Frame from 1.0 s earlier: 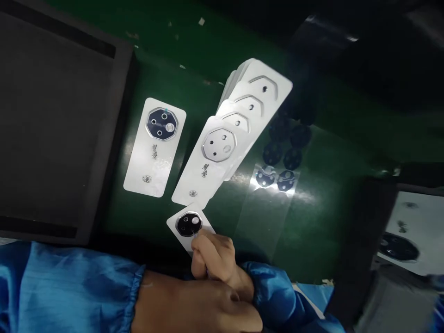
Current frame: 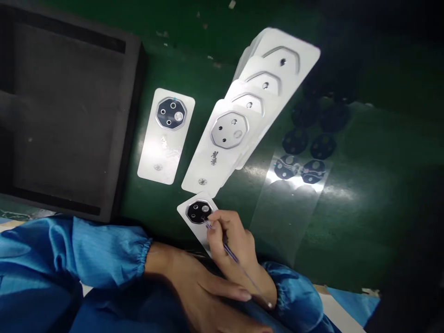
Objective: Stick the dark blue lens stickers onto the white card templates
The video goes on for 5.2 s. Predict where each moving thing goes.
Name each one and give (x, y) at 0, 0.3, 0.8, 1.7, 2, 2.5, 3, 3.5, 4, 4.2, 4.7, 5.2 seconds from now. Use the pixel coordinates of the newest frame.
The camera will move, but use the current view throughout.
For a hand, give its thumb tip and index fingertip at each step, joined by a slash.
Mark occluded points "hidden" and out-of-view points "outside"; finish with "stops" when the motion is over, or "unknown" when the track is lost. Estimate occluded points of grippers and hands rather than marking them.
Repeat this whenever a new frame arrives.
purple tweezers: (236, 261) (240, 258) (248, 256) (242, 249) (239, 250) (235, 256) (240, 247) (240, 247) (241, 249) (239, 250) (243, 251) (234, 242)
left hand: (232, 313)/(238, 296) (222, 296)/(220, 287) (199, 248)/(213, 244) (200, 243)/(213, 242) (200, 243)/(214, 243) (198, 242)/(214, 243) (199, 243)/(214, 244) (199, 242)/(214, 244) (199, 242)/(214, 243) (199, 242)/(214, 244) (213, 304)/(227, 299) (268, 312)/(297, 308)
right hand: (215, 224)/(210, 221) (220, 227)/(213, 230) (218, 228)/(221, 230) (213, 223)/(214, 232) (211, 224)/(212, 231) (210, 232)/(207, 230) (212, 228)/(208, 227) (211, 227)/(208, 227) (212, 225)/(209, 227) (211, 227)/(208, 228) (207, 221)/(216, 235) (206, 222)/(214, 237)

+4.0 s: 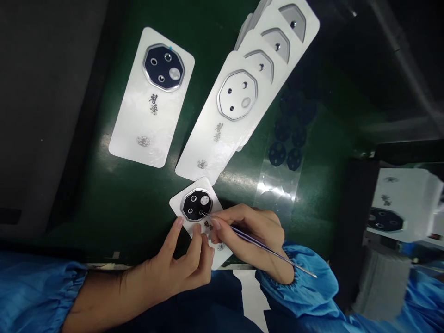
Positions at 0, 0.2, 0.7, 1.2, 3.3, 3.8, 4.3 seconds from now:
purple tweezers: (259, 245) (259, 247) (261, 248) (248, 238) (215, 244) (214, 242) (262, 272)
left hand: (189, 250)/(210, 248) (189, 250)/(209, 249) outside/(246, 326) outside/(355, 312) (303, 296)/(287, 311) (271, 313)/(239, 303) outside
right hand: (213, 221)/(211, 224) (214, 223)/(211, 225) (208, 217)/(219, 234) (208, 217)/(218, 237) (197, 223)/(209, 246) (197, 221)/(216, 247) (205, 212)/(221, 239)

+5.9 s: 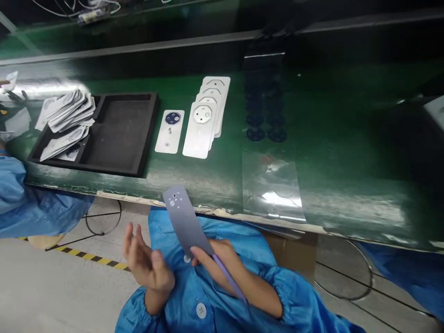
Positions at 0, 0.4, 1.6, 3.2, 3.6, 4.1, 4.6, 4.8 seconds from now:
white card with dark lens sticker: (187, 224) (177, 239) (201, 248) (183, 234) (180, 243) (180, 230) (176, 241) (181, 241)
purple tweezers: (228, 276) (226, 289) (237, 258) (223, 276) (219, 263) (215, 254) (217, 266) (215, 264)
left hand: (154, 246)/(140, 235) (130, 244)/(140, 220) (177, 226)/(192, 202) (116, 273)/(110, 231) (192, 238)/(167, 229) (202, 261)/(159, 230) (107, 270)/(119, 227) (177, 248)/(171, 234)
right hand: (195, 249)/(193, 267) (196, 257)/(189, 260) (216, 247)/(209, 244) (205, 251)/(202, 260) (207, 249)/(197, 233) (201, 241)/(192, 231) (203, 243)/(192, 239) (203, 242)/(191, 232)

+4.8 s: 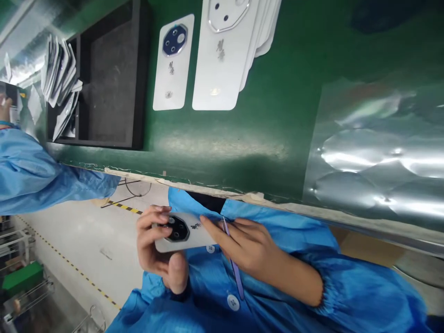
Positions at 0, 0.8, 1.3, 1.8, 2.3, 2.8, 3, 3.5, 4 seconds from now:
white card with dark lens sticker: (189, 231) (170, 283) (188, 233) (188, 249) (188, 248) (188, 257) (207, 266) (211, 272) (210, 270)
purple tweezers: (234, 264) (218, 267) (238, 277) (235, 270) (236, 268) (275, 265) (260, 280) (253, 270) (250, 266)
left hand: (171, 255)/(166, 233) (104, 302)/(113, 260) (135, 270)/(149, 234) (170, 278)/(153, 269) (167, 276)/(156, 269) (150, 234)/(159, 232) (175, 217)/(180, 220) (180, 234)/(189, 232) (181, 235)/(189, 233)
right hand: (220, 231)/(204, 219) (207, 262)/(193, 255) (221, 240)/(208, 232) (223, 241)/(209, 231) (222, 248)/(212, 233) (227, 259)/(224, 231) (224, 246)/(236, 242) (210, 251)/(229, 241) (207, 250)/(225, 238)

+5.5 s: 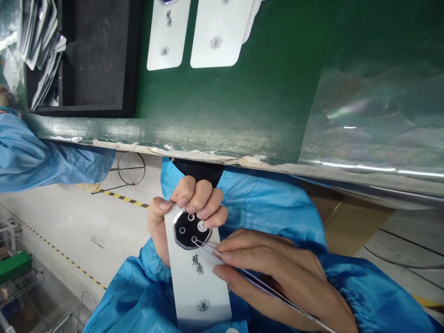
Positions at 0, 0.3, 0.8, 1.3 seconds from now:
white card with dark lens sticker: (198, 265) (225, 250) (213, 131) (215, 141)
purple tweezers: (267, 289) (357, 273) hidden (273, 104)
left hand: (177, 198)/(180, 206) (164, 173)/(168, 180) (201, 130)/(216, 113) (223, 170)/(226, 145)
right hand: (215, 268)/(219, 266) (263, 228)/(269, 225) (278, 35)/(321, 7) (231, 114)/(243, 108)

